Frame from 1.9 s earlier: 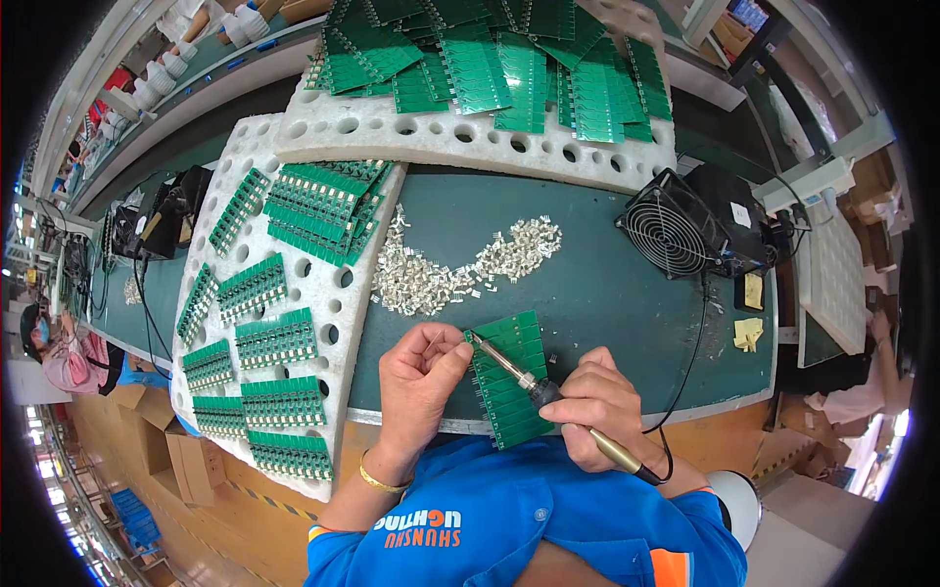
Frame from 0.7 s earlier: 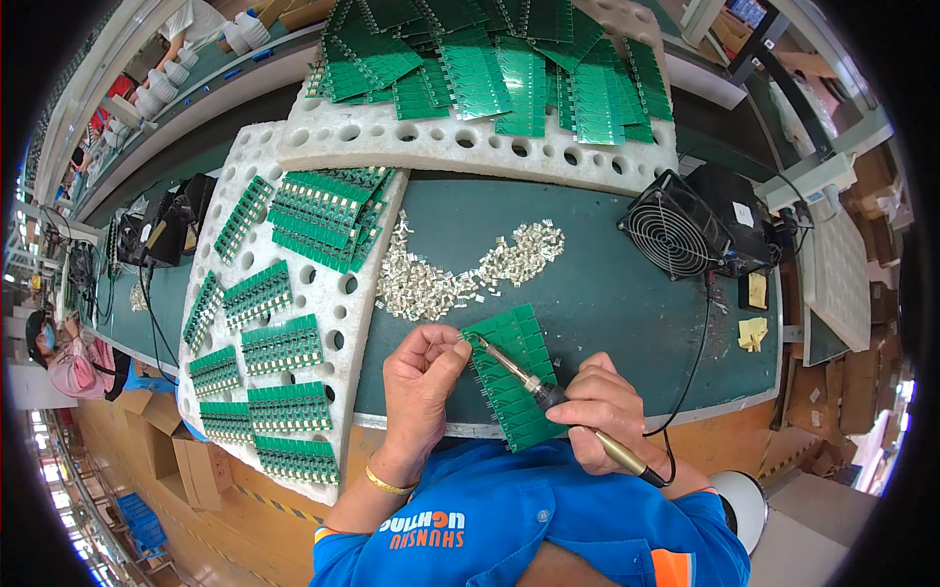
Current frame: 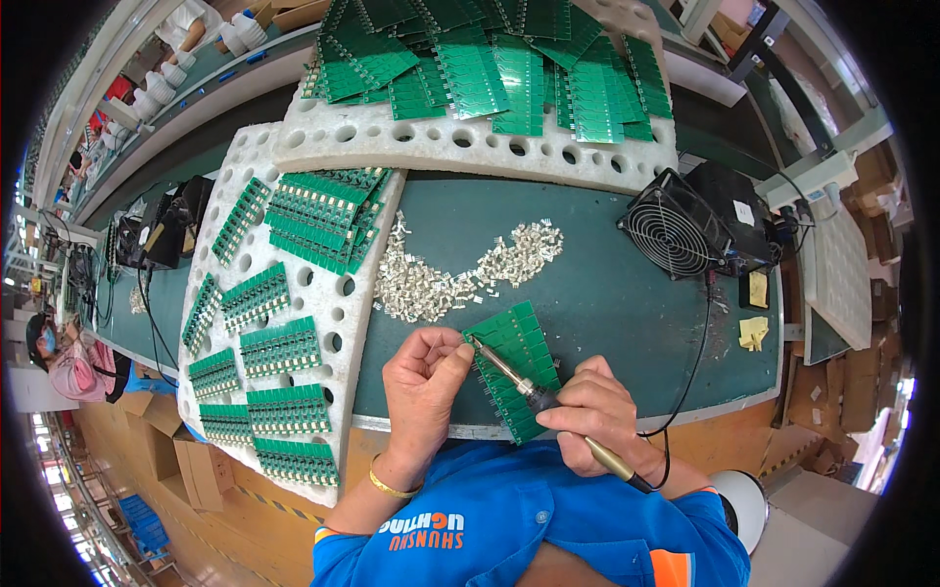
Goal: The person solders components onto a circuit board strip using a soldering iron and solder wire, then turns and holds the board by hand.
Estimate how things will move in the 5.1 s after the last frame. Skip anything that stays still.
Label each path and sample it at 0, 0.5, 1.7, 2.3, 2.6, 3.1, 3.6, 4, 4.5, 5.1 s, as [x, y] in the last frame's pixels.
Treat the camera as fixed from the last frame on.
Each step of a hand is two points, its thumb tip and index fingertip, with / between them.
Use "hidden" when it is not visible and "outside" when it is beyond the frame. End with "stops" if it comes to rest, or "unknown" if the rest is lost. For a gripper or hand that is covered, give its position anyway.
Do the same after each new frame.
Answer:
green circuit board strip: [514, 370] [515, 369] [515, 378] [525, 346] [536, 346] [535, 363] [535, 366] [544, 356] stops
gold-handled soldering iron: [560, 414] [561, 414] [587, 378] [565, 353] [569, 356] [575, 368] [573, 369] [583, 352] [580, 351] [584, 343]
left hand: [466, 347]/[463, 341] [465, 346]/[461, 339] [460, 345]/[454, 330] [495, 345]/[482, 318] [513, 349]/[501, 320] [520, 356]/[513, 322] [517, 357]/[510, 323] [529, 378]/[521, 337] [537, 368]/[527, 333] [539, 364]/[529, 328]
right hand: [549, 421]/[542, 417] [551, 420]/[546, 418] [553, 396]/[572, 383] [511, 397]/[555, 349] [517, 395]/[560, 346] [532, 399]/[563, 350] [536, 400]/[563, 349] [547, 374]/[570, 327] [556, 365]/[567, 326] [562, 349]/[571, 318]

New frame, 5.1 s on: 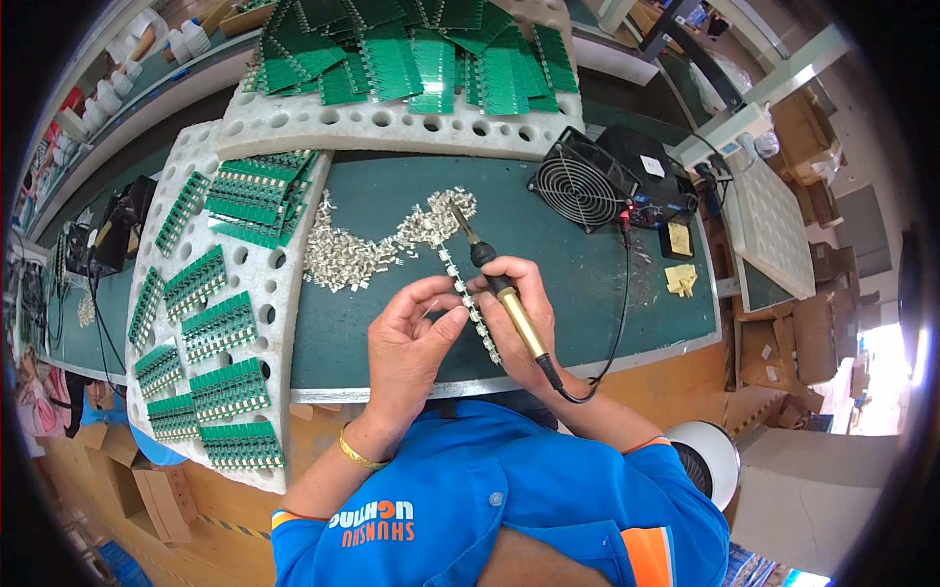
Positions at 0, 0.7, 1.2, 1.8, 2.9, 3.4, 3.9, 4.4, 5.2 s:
green circuit board strip: [468, 301] [458, 293] [466, 284] [454, 256] [450, 249] [463, 244] [486, 245] [496, 247] [497, 251]
gold-handled soldering iron: [502, 288] [496, 288] [496, 282] [493, 260] [498, 270] [506, 271] [522, 265] [532, 268] [534, 266]
left hand: [461, 310]/[447, 279] [455, 313]/[442, 280] [463, 324]/[448, 275] [459, 318]/[444, 274] [448, 314]/[444, 287] [447, 329]/[443, 275] [453, 325]/[453, 272] stops
right hand: [482, 296]/[487, 264] [478, 297]/[482, 265] [474, 292]/[482, 260] [467, 261]/[479, 233] [454, 293]/[489, 254] [456, 296]/[497, 259] [469, 290]/[522, 249] [495, 270]/[531, 241] [498, 265]/[537, 236]

